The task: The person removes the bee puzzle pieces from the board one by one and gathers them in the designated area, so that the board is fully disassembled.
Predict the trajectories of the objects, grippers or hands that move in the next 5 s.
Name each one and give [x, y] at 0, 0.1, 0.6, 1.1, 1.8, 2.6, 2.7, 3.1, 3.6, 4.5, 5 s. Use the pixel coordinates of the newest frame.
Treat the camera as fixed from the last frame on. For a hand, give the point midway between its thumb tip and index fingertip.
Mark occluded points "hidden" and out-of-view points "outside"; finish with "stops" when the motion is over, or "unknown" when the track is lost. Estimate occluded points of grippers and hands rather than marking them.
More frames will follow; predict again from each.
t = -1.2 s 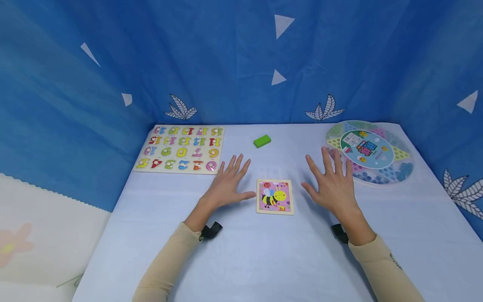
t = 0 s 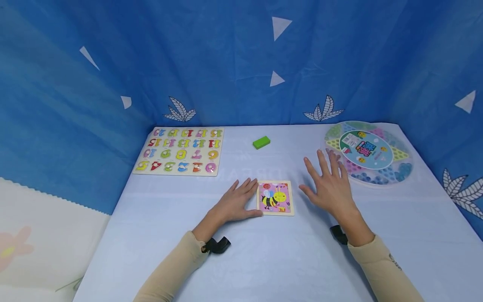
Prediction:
right hand: [305, 175] [304, 175] [292, 181] [275, 190] [263, 190] stops

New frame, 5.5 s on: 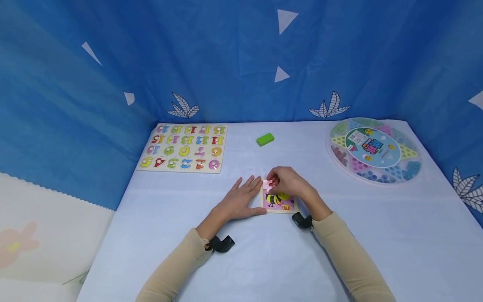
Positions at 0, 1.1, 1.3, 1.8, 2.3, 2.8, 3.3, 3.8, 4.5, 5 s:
pink puzzle piece with red flower: [269, 185] [272, 183] [275, 183] [290, 181] [300, 182] [303, 183] [305, 183] [305, 182] [305, 183] hidden
right hand: [268, 188] [272, 185] [276, 185] [290, 184] [301, 184] [305, 185] [307, 185] [306, 185] [306, 183] [292, 183]

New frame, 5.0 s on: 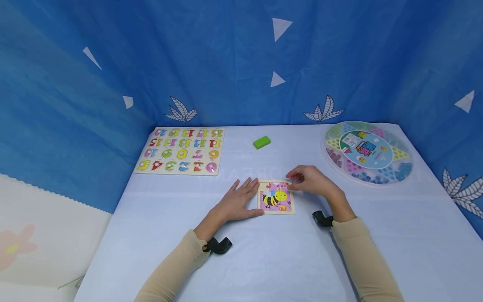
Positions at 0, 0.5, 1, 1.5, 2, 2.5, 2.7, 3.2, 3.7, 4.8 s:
right hand: [288, 184] [273, 188] stops

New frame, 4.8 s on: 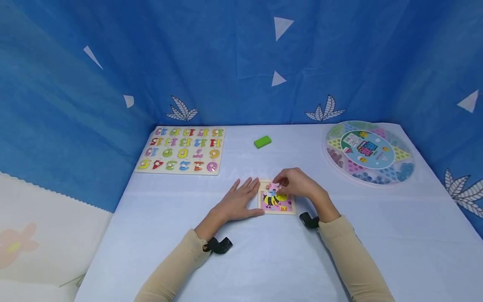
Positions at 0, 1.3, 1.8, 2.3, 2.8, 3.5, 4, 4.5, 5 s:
pink puzzle edge piece with blue wing tip: [275, 187] [292, 187] [300, 186] [311, 184] [315, 184] stops
right hand: [275, 190] [293, 191] [302, 189] [313, 187] [318, 186] [318, 186] [318, 187] [318, 186] [315, 184]

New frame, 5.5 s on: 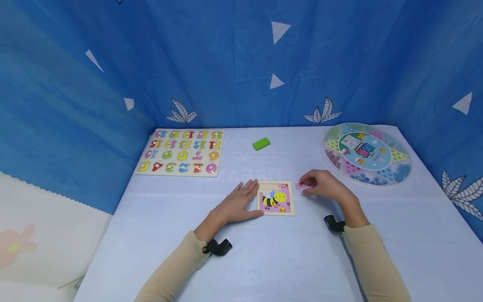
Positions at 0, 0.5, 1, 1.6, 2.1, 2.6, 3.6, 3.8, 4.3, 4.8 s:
right hand: [302, 189] [289, 192] [283, 191] stops

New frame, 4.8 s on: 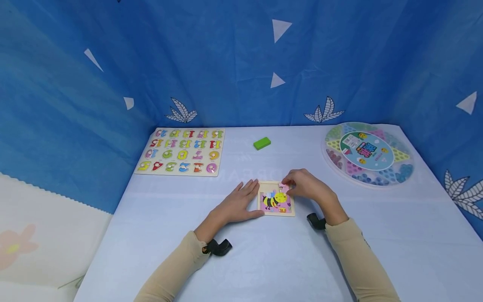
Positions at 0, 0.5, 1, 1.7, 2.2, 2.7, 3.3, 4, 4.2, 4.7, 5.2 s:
pink puzzle corner piece with yellow tab: [285, 188] [285, 188] [288, 190] [301, 190] [315, 188] [324, 187] [331, 187] stops
right hand: [284, 191] [284, 191] [287, 193] [303, 192] [316, 191] [326, 189] [333, 189] [331, 188] [332, 188] [332, 187] [326, 188]

